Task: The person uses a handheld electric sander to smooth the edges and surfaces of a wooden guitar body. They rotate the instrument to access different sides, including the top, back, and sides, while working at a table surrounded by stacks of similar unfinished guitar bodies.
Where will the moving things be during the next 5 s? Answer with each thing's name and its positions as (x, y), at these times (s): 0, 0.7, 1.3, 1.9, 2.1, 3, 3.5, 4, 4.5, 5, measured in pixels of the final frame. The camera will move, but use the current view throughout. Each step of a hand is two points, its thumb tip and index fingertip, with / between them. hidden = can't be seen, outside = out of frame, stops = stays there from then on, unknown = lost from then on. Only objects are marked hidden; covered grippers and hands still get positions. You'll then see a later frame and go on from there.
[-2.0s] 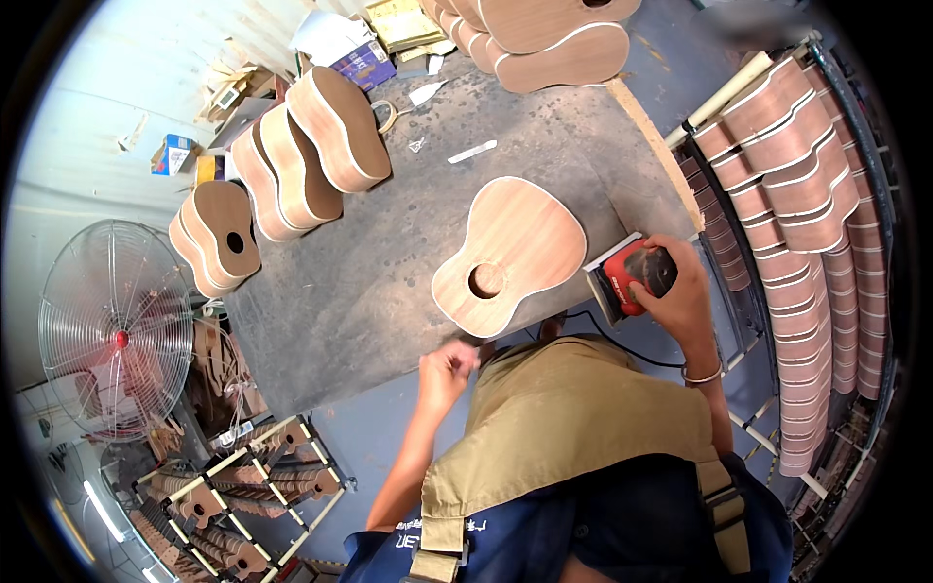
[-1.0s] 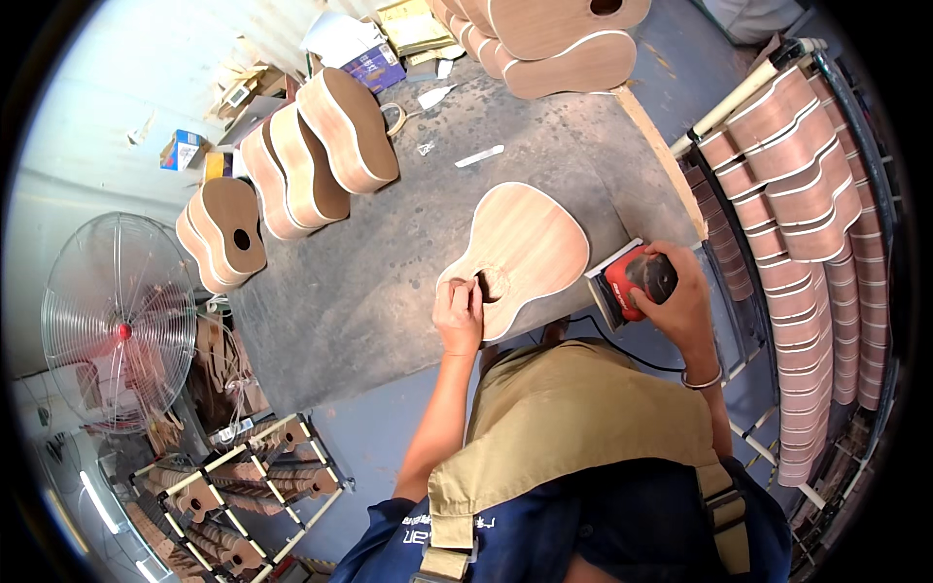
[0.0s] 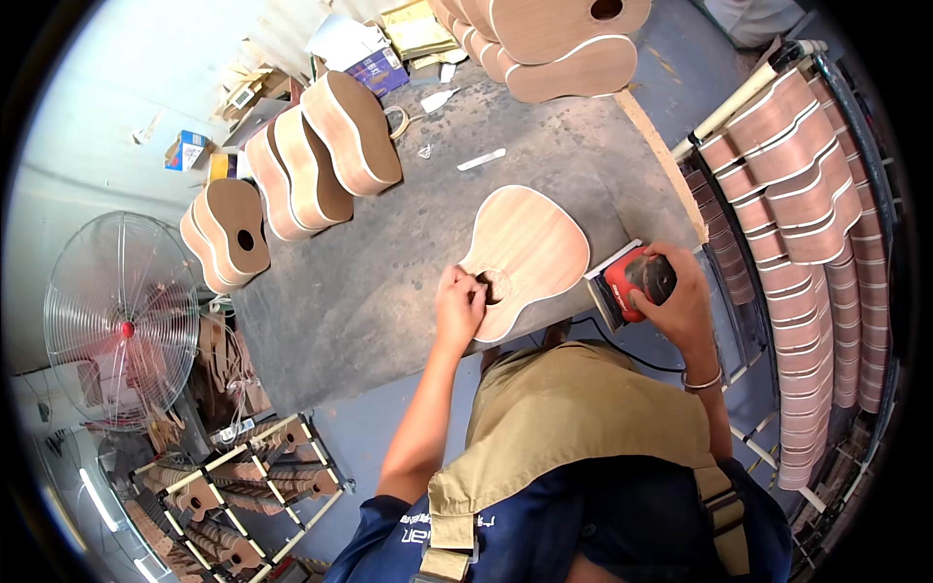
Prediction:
red and black electric palm sander: (628, 284) (621, 285) (585, 262) (486, 197) (499, 176) (582, 253) (564, 277) (533, 285) (441, 272) (430, 271)
left hand: (480, 290)/(471, 295) (481, 275)/(461, 261) (468, 295)/(455, 298) (471, 302)/(469, 292) (472, 300)/(470, 291) (465, 298)/(465, 290) (461, 297)/(461, 290) (460, 290)/(466, 291) (462, 285)/(477, 281) (462, 282)/(475, 279)
right hand: (639, 291)/(652, 253) (633, 294)/(646, 254) (592, 271)/(605, 229) (481, 186)/(472, 150) (489, 169)/(483, 134) (575, 262)/(576, 225) (562, 292)/(564, 258) (537, 296)/(529, 257) (444, 255)/(440, 227) (422, 261)/(413, 234)

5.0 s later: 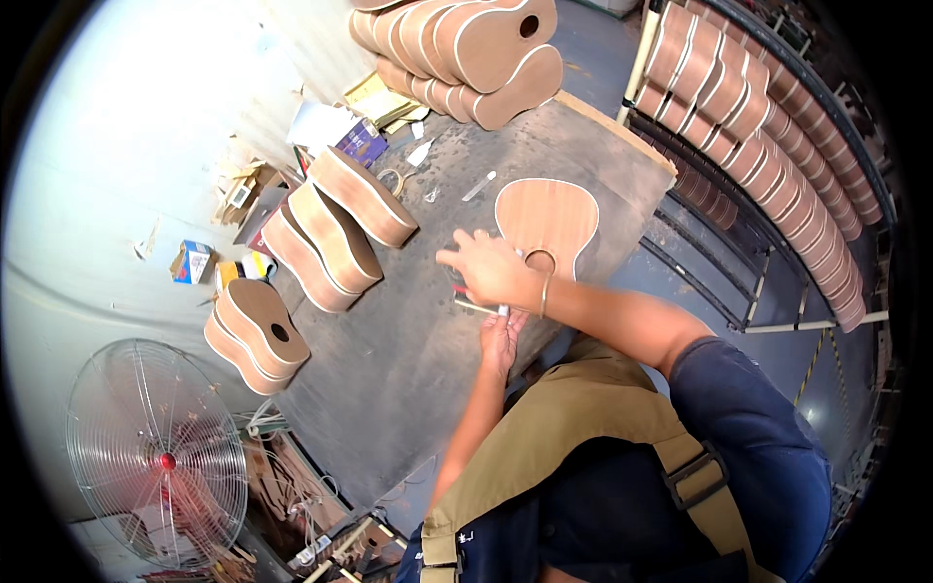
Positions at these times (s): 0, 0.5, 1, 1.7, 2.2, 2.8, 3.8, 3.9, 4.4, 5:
red and black electric palm sander: (478, 289) (488, 255) (564, 289) (571, 275) (589, 249) (518, 237) (510, 270) (508, 279) (556, 205) (610, 162)
left hand: (501, 304)/(510, 298) (504, 303)/(511, 296) (503, 305)/(512, 297) (505, 302)/(508, 310) (507, 297)/(511, 302) (523, 304)/(517, 295) (443, 309)/(511, 296) (440, 312)/(507, 297) (510, 296)/(509, 300) (510, 284)/(493, 282)
right hand: (468, 283)/(451, 261) (482, 257)/(470, 232) (561, 308)/(556, 279) (578, 297)/(566, 263) (597, 274)/(581, 243) (514, 236)/(497, 213) (488, 282)/(471, 268) (491, 286)/(474, 271) (553, 207)/(539, 182) (606, 160)/(598, 129)

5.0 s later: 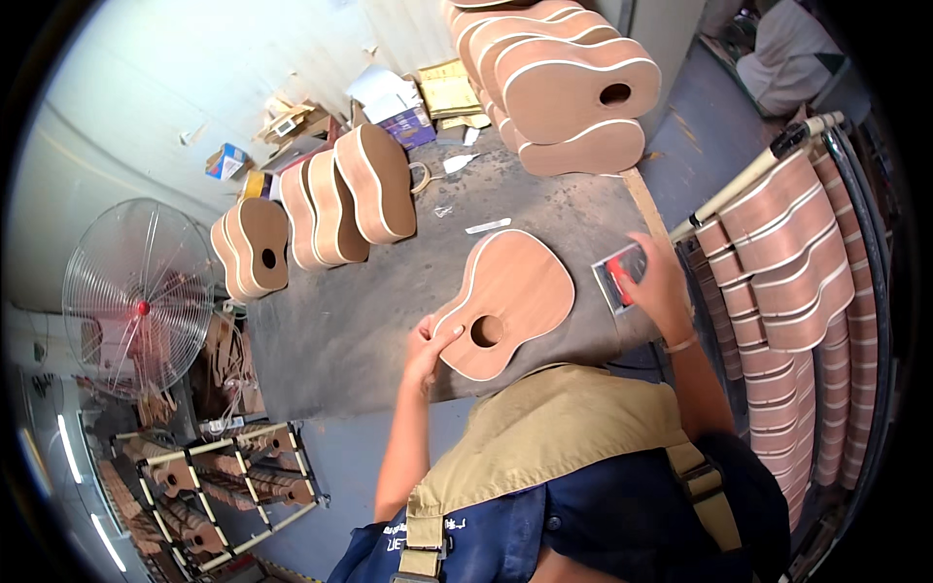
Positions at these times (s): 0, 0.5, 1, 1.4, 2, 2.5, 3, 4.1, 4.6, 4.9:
unfinished wooden guitar body: (503, 303) (458, 330) (515, 334) (502, 329) (495, 320) (496, 330) (499, 335) (483, 324) (468, 323) (466, 325)
red and black electric palm sander: (622, 277) (623, 310) (547, 330) (503, 322) (527, 326) (493, 329) (497, 331) (538, 311) (559, 333) (519, 344)
left hand: (459, 331)/(451, 318) (499, 331)/(477, 285) (508, 355)/(502, 297) (484, 350)/(479, 296) (474, 347)/(473, 290) (487, 352)/(487, 294) (472, 351)/(474, 294) (438, 352)/(436, 295) (421, 353)/(417, 295) (419, 348)/(416, 292)
right hand: (622, 272)/(632, 238) (633, 314)/(653, 282) (561, 336)/(548, 288) (520, 329)/(501, 282) (529, 338)/(515, 287) (508, 341)/(484, 292) (512, 342)/(497, 292) (542, 314)/(523, 267) (572, 340)/(573, 296) (536, 356)/(525, 309)

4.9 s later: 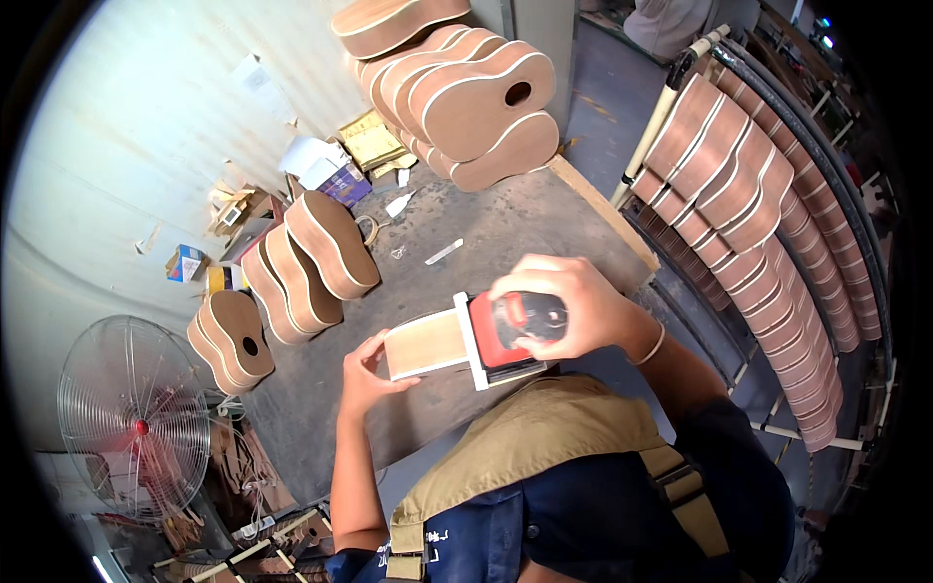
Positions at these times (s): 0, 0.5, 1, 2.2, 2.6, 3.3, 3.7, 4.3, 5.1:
unfinished wooden guitar body: (455, 344) (458, 344) (457, 340) (474, 335) (519, 319) (497, 320) (492, 348) (508, 306) (497, 341)
red and black electric palm sander: (509, 329) (523, 303) (495, 303) (516, 321) (558, 306) (558, 290) (505, 314) (625, 314) (534, 312)
left hand: (419, 380)/(399, 330) (420, 383)/(400, 332) (424, 377)/(401, 324) (449, 368)/(422, 320) (518, 343)/(494, 294) (487, 347)/(463, 299) (489, 340)/(466, 299) (483, 355)/(456, 322) (481, 369)/(447, 331)
right hand: (528, 336)/(503, 295) (534, 313)/(508, 275) (508, 305)/(476, 267) (529, 323)/(507, 280) (565, 301)/(551, 263) (560, 294)/(550, 254) (510, 311)/(492, 273) (632, 312)/(637, 281) (532, 319)/(514, 290)

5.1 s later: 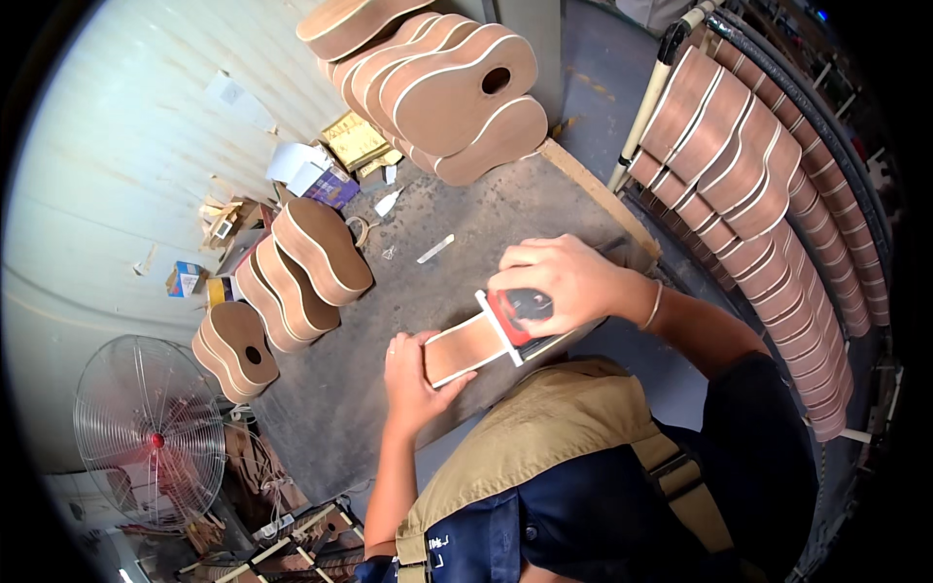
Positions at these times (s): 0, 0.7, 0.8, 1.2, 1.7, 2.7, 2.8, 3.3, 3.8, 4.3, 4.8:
unfinished wooden guitar body: (488, 343) (468, 350) (479, 351) (462, 352) (454, 356) (436, 363) (437, 364) (463, 349) (465, 355) (467, 355) (469, 342)
red and black electric palm sander: (520, 316) (510, 318) (489, 336) (479, 336) (470, 354) (521, 331) (524, 331) (541, 273) (468, 251) (457, 256) (442, 271)
left hand: (474, 372)/(436, 335) (451, 386)/(409, 357) (465, 380)/(421, 350) (450, 386)/(404, 357) (448, 385)/(401, 357) (419, 399)/(377, 376) (419, 399)/(377, 376) (462, 405)/(439, 366) (467, 405)/(462, 382) (468, 408)/(461, 383) (470, 398)/(464, 370)
right hand: (520, 323)/(498, 294) (518, 322)/(487, 295) (494, 339)/(473, 311) (488, 340)/(464, 314) (480, 360)/(458, 331) (529, 329)/(532, 303) (531, 327)/(535, 302) (552, 255)/(563, 216) (457, 239)/(459, 203) (446, 241)/(445, 200) (428, 261)/(415, 217)

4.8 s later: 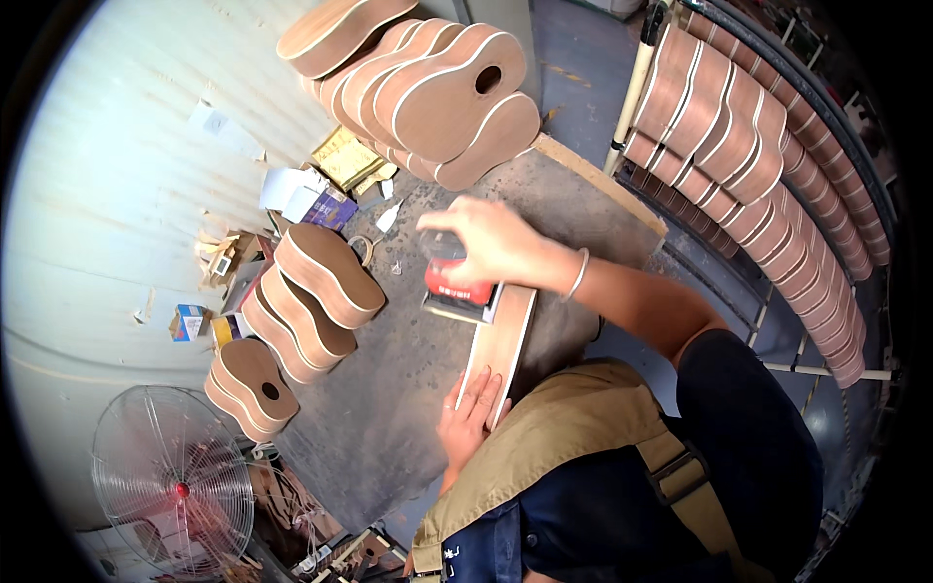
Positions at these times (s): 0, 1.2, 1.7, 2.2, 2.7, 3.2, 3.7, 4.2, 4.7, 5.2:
unfinished wooden guitar body: (497, 347) (497, 346) (499, 343) (505, 322) (506, 310) (511, 300) (501, 328) (496, 354) (493, 375) (486, 381)
red and black electric palm sander: (462, 278) (471, 259) (477, 249) (489, 279) (494, 272) (510, 229) (499, 275) (511, 263) (512, 283) (559, 279)
left hand: (505, 404)/(496, 376) (505, 399)/(497, 372) (507, 391)/(499, 368) (519, 345)/(512, 330) (523, 338)/(514, 327) (520, 340)/(514, 328) (513, 362)/(509, 348) (503, 402)/(499, 389) (500, 430)/(490, 412) (492, 439)/(457, 406)
right hand: (447, 270)/(427, 227) (456, 248)/(435, 208) (464, 240)/(449, 207) (478, 286)/(459, 238) (482, 272)/(464, 228) (492, 235)/(476, 193) (485, 274)/(465, 230) (504, 251)/(480, 210) (511, 270)/(491, 241) (562, 273)/(551, 228)

